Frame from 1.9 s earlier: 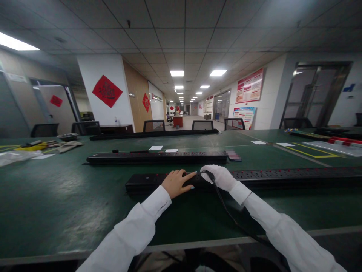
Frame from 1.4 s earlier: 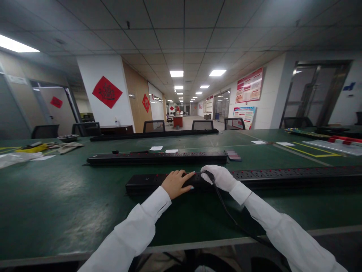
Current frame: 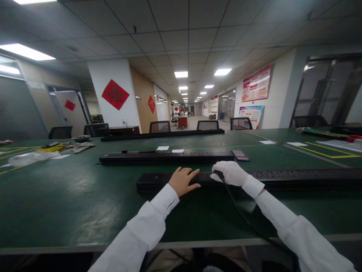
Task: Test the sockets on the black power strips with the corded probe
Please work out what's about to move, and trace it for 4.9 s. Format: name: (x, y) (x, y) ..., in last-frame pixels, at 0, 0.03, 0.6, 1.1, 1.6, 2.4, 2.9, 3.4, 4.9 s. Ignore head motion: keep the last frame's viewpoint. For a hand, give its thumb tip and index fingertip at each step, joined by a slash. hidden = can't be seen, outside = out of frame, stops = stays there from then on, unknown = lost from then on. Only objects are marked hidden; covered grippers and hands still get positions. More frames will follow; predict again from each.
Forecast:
black corded probe: (220, 175) (220, 175) (233, 172) (225, 171) (222, 174) stops
long black power strip with red indicators: (266, 180) (266, 180) (279, 180) stops
right hand: (214, 174)/(216, 173) (214, 174)/(216, 173) (225, 168)/(229, 173) (218, 166)/(219, 171) (216, 170)/(218, 173) stops

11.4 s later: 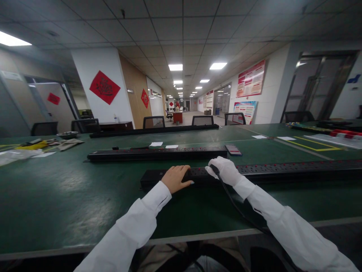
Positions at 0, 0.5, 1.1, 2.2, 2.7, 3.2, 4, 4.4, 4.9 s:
left hand: (193, 182)/(191, 168) (193, 181)/(191, 168) (193, 181)/(191, 168) (193, 181)/(187, 165) (192, 181)/(182, 169) unknown

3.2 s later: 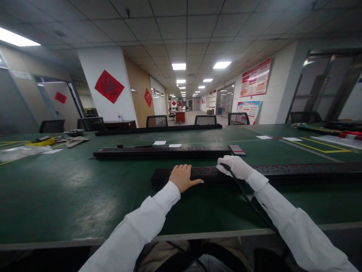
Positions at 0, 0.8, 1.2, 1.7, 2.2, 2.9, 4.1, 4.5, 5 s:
black corded probe: (226, 167) (219, 167) (216, 167) stops

